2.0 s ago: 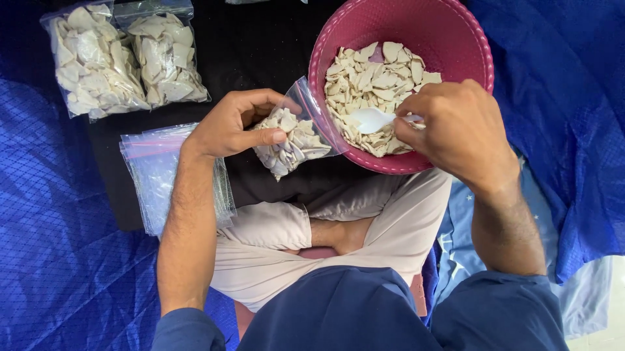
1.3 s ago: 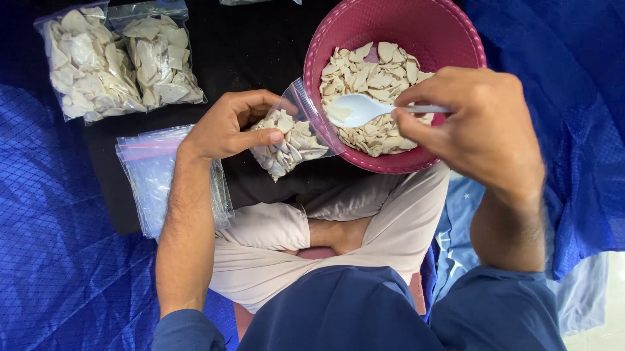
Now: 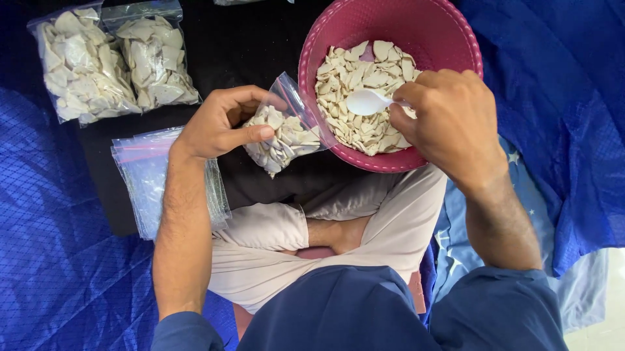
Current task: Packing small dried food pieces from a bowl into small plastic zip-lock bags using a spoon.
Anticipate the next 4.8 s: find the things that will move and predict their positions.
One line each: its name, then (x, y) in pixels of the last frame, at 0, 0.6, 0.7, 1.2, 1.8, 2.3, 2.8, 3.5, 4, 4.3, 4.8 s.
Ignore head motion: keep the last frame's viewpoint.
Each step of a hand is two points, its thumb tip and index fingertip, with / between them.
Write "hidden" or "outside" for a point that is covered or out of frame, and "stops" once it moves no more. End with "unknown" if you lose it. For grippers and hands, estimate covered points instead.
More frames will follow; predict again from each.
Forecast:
white plastic spoon: (384, 101) (378, 110) (383, 105) (342, 106) (370, 115) (380, 109) (343, 99) (367, 115) (379, 101) (378, 102) (349, 92)
right hand: (395, 105)/(401, 95) (397, 113)/(397, 102) (402, 108)/(405, 97) (359, 109)/(366, 99) (385, 118)/(389, 109) (404, 113)/(402, 102) (362, 105)/(368, 94) (381, 121)/(381, 110) (404, 107)/(401, 91) (403, 104)/(401, 88) (367, 98)/(373, 88)

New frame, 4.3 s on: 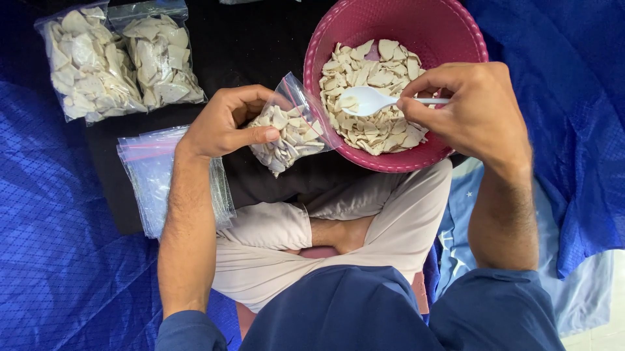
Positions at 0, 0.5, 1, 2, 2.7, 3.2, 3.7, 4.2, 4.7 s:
white plastic spoon: (387, 100) (360, 90) (377, 107) (367, 85) (398, 101) (390, 100) (383, 82) (393, 93) (388, 98)
small zip-lock bag of dried pieces: (289, 131) (288, 132) (287, 131) (286, 132) (290, 131) (289, 131) (287, 132) (276, 146) (288, 136)
left hand: (275, 139)/(285, 110) (276, 141)/(288, 109) (275, 139)/(286, 109) (278, 142)/(289, 108) (278, 138)/(287, 110) (277, 140)/(287, 109) (277, 146)/(291, 104) (267, 159)/(280, 127) (273, 145)/(284, 119)
right hand: (412, 103)/(410, 87) (378, 96)/(384, 86) (395, 112)/(394, 102) (387, 93)/(394, 77) (417, 107)/(415, 93) (414, 106)/(413, 88) (405, 87)/(410, 76) (412, 96)/(417, 88) (414, 101)/(411, 85)

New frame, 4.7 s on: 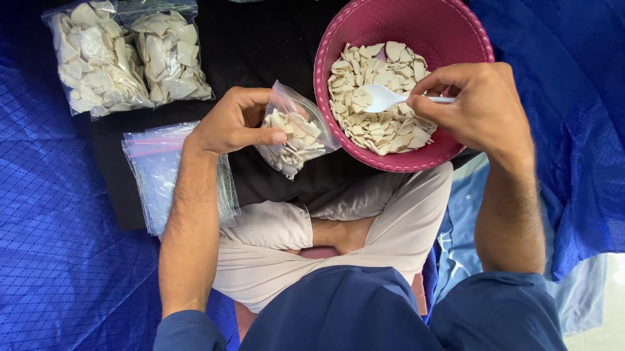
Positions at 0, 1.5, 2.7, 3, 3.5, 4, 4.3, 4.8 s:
white plastic spoon: (395, 98) (388, 113) (332, 119) (408, 78) (391, 100) (385, 103) (351, 92) (409, 93)
left hand: (280, 142)/(291, 116) (282, 145)/(298, 86) (282, 146)/(296, 105) (284, 143)/(293, 114) (284, 148)/(298, 110) (283, 148)/(297, 108) (284, 149)/(299, 109) (280, 146)/(288, 118)
right hand: (421, 102)/(419, 86) (410, 117)/(407, 104) (352, 125)/(357, 115) (426, 84)/(434, 74) (412, 109)/(410, 97) (411, 108)/(411, 94) (368, 101)/(375, 89) (425, 101)/(432, 91)

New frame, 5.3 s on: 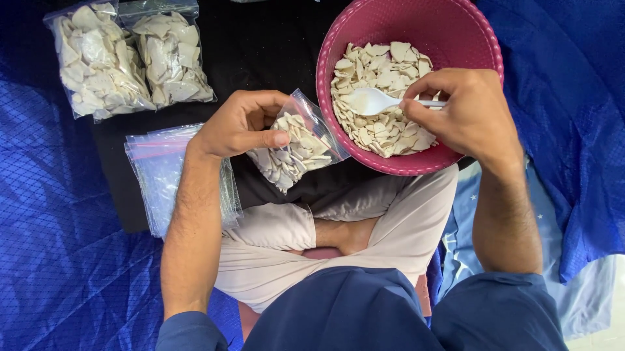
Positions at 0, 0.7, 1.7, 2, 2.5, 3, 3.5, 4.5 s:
white plastic spoon: (387, 101) (372, 102) (396, 118) (403, 113) (361, 114) (350, 126) (331, 117) (407, 94)
right hand: (416, 108)/(411, 96) (391, 112)/(397, 100) (420, 125)/(419, 110) (432, 118)/(431, 104) (381, 121)/(384, 113) (372, 128)/(375, 126) (353, 123)/(356, 115) (434, 99)/(434, 92)

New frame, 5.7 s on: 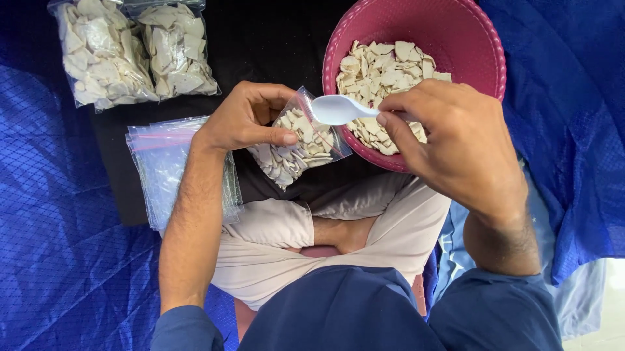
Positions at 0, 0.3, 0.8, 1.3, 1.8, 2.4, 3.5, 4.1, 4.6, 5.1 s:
white plastic spoon: (357, 111) (343, 123) (352, 126) (346, 116) (362, 134) (374, 112) (334, 132) stops
small zip-lock bag of dried pieces: (297, 141) (297, 142) (295, 142) (293, 142) (291, 144) (269, 136) (198, 107) (206, 116) stops
left hand: (290, 145)/(305, 108) (290, 146)/(307, 109) (290, 147)/(306, 108) (288, 147)/(306, 105) (288, 139)/(305, 107) (268, 98)/(272, 94) (170, 119)/(159, 96) (182, 111)/(172, 98) (173, 107)/(170, 107) (163, 105)/(170, 105)
right hand: (387, 117)/(386, 108) (371, 127)/(372, 118) (382, 131)/(378, 124) (374, 122)/(372, 111) (393, 141)/(387, 130) (392, 126)/(396, 105) (207, 143)/(209, 98) (214, 154)/(208, 108) (218, 151)/(210, 107) (226, 75)/(218, 62)

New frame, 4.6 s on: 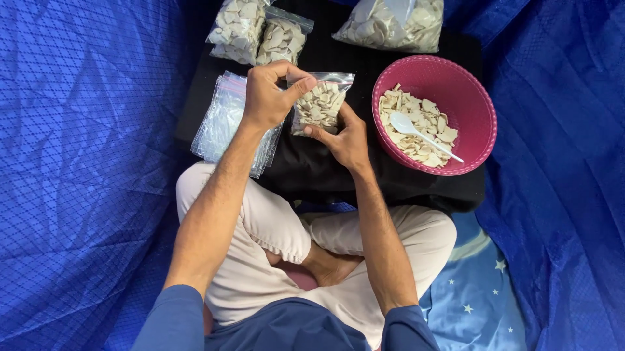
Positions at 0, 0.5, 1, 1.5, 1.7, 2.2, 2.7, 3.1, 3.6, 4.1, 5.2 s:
small zip-lock bag of dried pieces: (319, 103) (320, 104) (313, 108) (313, 110) (313, 109) (315, 109) (314, 108) (323, 91) (313, 94) (320, 62) (276, 21)
left hand: (315, 83)/(310, 84) (317, 76)/(317, 79) (314, 85)/(313, 85) (323, 93)/(320, 86) (324, 93)/(321, 86) (325, 89)/(324, 85) (315, 104)/(297, 58) (310, 124)/(302, 96) (302, 115)/(286, 85) (268, 68)/(262, 57) (237, 27)/(232, 7)
right hand: (307, 134)/(318, 104) (344, 88)/(340, 81) (332, 90)/(332, 86) (334, 87)/(332, 89) (334, 87)/(329, 86) (336, 88)/(335, 86) (309, 120)/(333, 86) (326, 91)/(321, 90) (324, 90)/(317, 97) (330, 54)/(327, 68) (290, 25)/(284, 6)

